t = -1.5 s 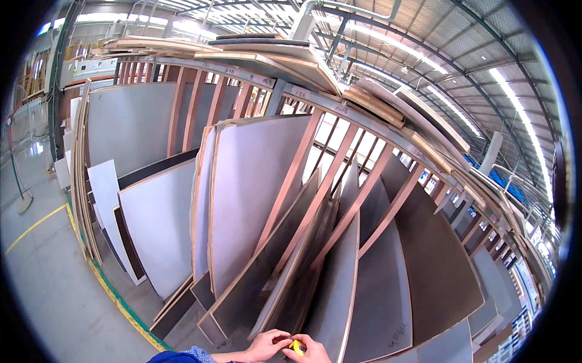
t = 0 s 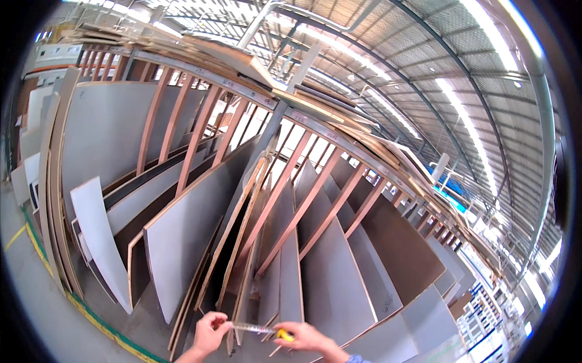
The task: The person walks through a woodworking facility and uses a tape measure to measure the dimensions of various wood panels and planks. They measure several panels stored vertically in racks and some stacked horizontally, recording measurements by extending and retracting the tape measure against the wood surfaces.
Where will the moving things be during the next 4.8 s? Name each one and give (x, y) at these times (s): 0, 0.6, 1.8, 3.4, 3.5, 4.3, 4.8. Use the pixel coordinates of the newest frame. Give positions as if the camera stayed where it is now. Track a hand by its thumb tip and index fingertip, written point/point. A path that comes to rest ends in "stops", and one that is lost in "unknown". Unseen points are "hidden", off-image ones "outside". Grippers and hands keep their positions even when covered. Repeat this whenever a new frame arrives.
yellow tape measure: (285, 336) (397, 191) (391, 152) (379, 144) (380, 143) (391, 161) (379, 163)
left hand: (231, 324)/(226, 319) (279, 105)/(275, 99) (286, 85)/(278, 78) (278, 82)/(275, 83) (278, 82)/(276, 83) (275, 91)/(274, 86) (245, 127)/(243, 121)
right hand: (278, 341)/(277, 328) (387, 192)/(392, 178) (383, 153)/(385, 144) (374, 145)/(377, 137) (374, 144)/(378, 137) (382, 158)/(386, 148) (373, 165)/(375, 154)

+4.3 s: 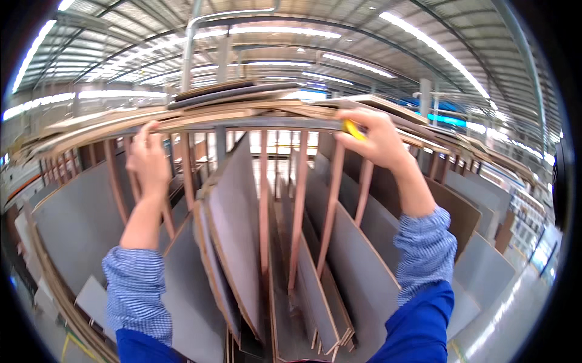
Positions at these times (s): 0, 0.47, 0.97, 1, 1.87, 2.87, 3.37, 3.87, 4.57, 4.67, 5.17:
yellow tape measure: (353, 130) (331, 144) (282, 260) (275, 284) outside hidden hidden hidden hidden hidden hidden
left hand: (151, 131)/(153, 123) (136, 197)/(137, 188) (114, 300)/(119, 288) (115, 308)/(120, 296) outside unknown
right hand: (336, 133)/(336, 113) (321, 154)/(321, 133) (280, 278)/(271, 254) (277, 298)/(266, 275) outside unknown

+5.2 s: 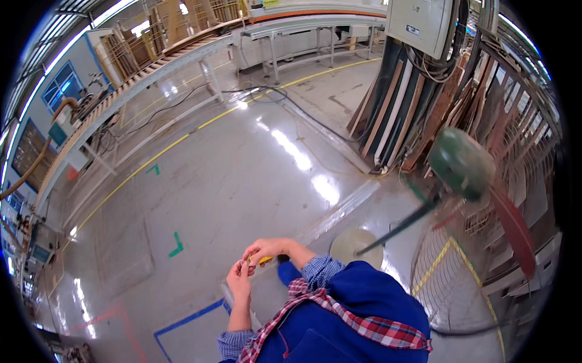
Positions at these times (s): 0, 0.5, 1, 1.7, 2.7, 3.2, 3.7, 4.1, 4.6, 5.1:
yellow tape measure: (262, 260) (252, 163) (296, 82) (331, 50) (378, 34) (390, 33) (402, 33) (406, 31) (418, 35) (422, 34)
left hand: (243, 265)/(245, 264) (249, 169)/(251, 171) (291, 82)/(291, 84) (328, 52)/(328, 53) (375, 34)/(376, 35) (389, 33)/(389, 35) (402, 33)/(402, 35) (405, 31)/(406, 32) (417, 35)/(417, 36) (420, 33)/(420, 33)
right hand: (251, 267)/(244, 265) (252, 159)/(250, 161) (291, 79)/(293, 80) (330, 46)/(329, 46) (377, 31)/(376, 33) (390, 30)/(389, 31) (402, 31)/(401, 31) (406, 30)/(405, 30) (417, 34)/(417, 35) (421, 33)/(421, 34)

